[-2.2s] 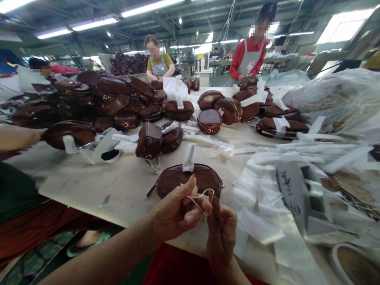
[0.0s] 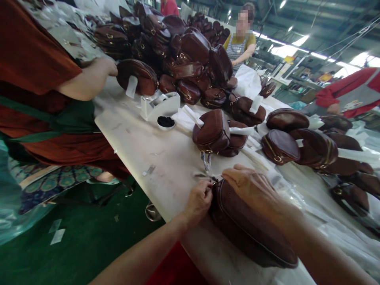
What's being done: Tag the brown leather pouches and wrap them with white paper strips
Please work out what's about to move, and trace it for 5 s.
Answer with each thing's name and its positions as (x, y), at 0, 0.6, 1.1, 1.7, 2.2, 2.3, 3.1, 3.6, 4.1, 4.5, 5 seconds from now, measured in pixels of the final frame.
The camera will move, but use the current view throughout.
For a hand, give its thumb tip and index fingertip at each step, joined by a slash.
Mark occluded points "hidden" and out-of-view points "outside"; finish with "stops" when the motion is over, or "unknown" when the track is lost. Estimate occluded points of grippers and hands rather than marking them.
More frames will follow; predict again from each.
brown leather pouch with white paper tab: (249, 223) (256, 227) (254, 227) (255, 227) (257, 227) (257, 227) (254, 226) stops
left hand: (210, 191)/(216, 190) (210, 191)/(215, 183) (210, 187)/(213, 185) (213, 189)/(216, 189) (212, 192)/(217, 191) (212, 192)/(216, 192) (205, 192)/(205, 194) (206, 188)/(204, 189) (204, 183)/(204, 183) (209, 178)/(209, 168) (228, 183)/(222, 167)
right hand: (230, 178)/(231, 186) (227, 176)/(221, 182) (219, 181)/(216, 186) (218, 183)/(214, 188) (219, 186)/(214, 191) (219, 186)/(214, 192) (217, 186)/(210, 190) (216, 185)/(211, 187) (223, 183)/(215, 178) (225, 171)/(215, 172) (214, 174)/(212, 177)

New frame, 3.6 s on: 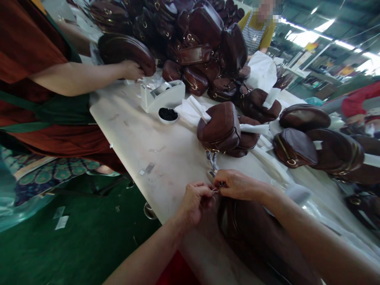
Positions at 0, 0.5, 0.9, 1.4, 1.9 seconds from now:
brown paper hang tag with string: hidden hidden hidden (224, 184) (206, 170)
left hand: (211, 195)/(208, 195) (208, 189)/(208, 189) (214, 183)/(215, 170) (238, 192)/(230, 171) (208, 168)/(199, 170)
right hand: (221, 189)/(215, 191) (229, 187)/(220, 180) (234, 176)/(221, 175) (222, 179)/(219, 182) (234, 187)/(229, 185)

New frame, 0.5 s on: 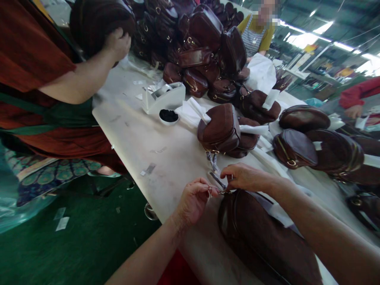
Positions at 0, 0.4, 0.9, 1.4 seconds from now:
brown paper hang tag with string: hidden hidden (224, 185) (206, 171)
brown leather pouch with white paper tab: (266, 240) (266, 240) (269, 248) (269, 247)
left hand: (208, 190)/(208, 190) (214, 183)/(214, 171) (237, 192)/(230, 172) (208, 169)/(199, 171)
right hand: (229, 188)/(220, 181) (234, 176)/(221, 176) (221, 179)/(218, 183) (233, 187)/(228, 186)

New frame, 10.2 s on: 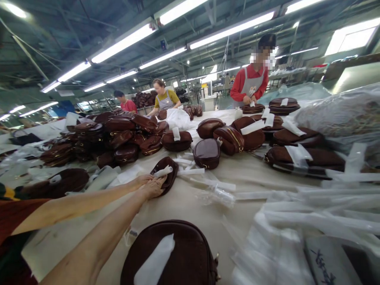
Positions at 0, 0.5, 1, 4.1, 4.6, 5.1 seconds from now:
brown leather pouch with white paper tab: (170, 257) (170, 257) (173, 266) hidden hidden hidden
brown leather pouch with white paper strip: (164, 176) (146, 159) hidden hidden hidden hidden
left hand: (163, 190)/(167, 177) (158, 213)/(161, 197) (160, 266)/(171, 238) unknown

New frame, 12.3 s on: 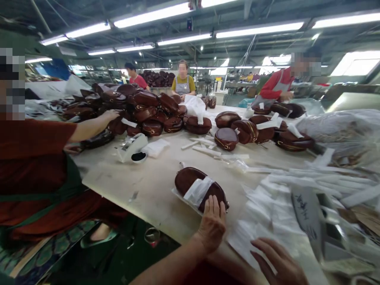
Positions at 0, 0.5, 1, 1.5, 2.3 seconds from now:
brown leather pouch with white paper band: (201, 191) (202, 191) (210, 189) stops
left hand: (221, 220)/(223, 204) (184, 185)/(184, 175) (203, 202)/(210, 196) (206, 203)/(210, 201) (201, 205)/(205, 191)

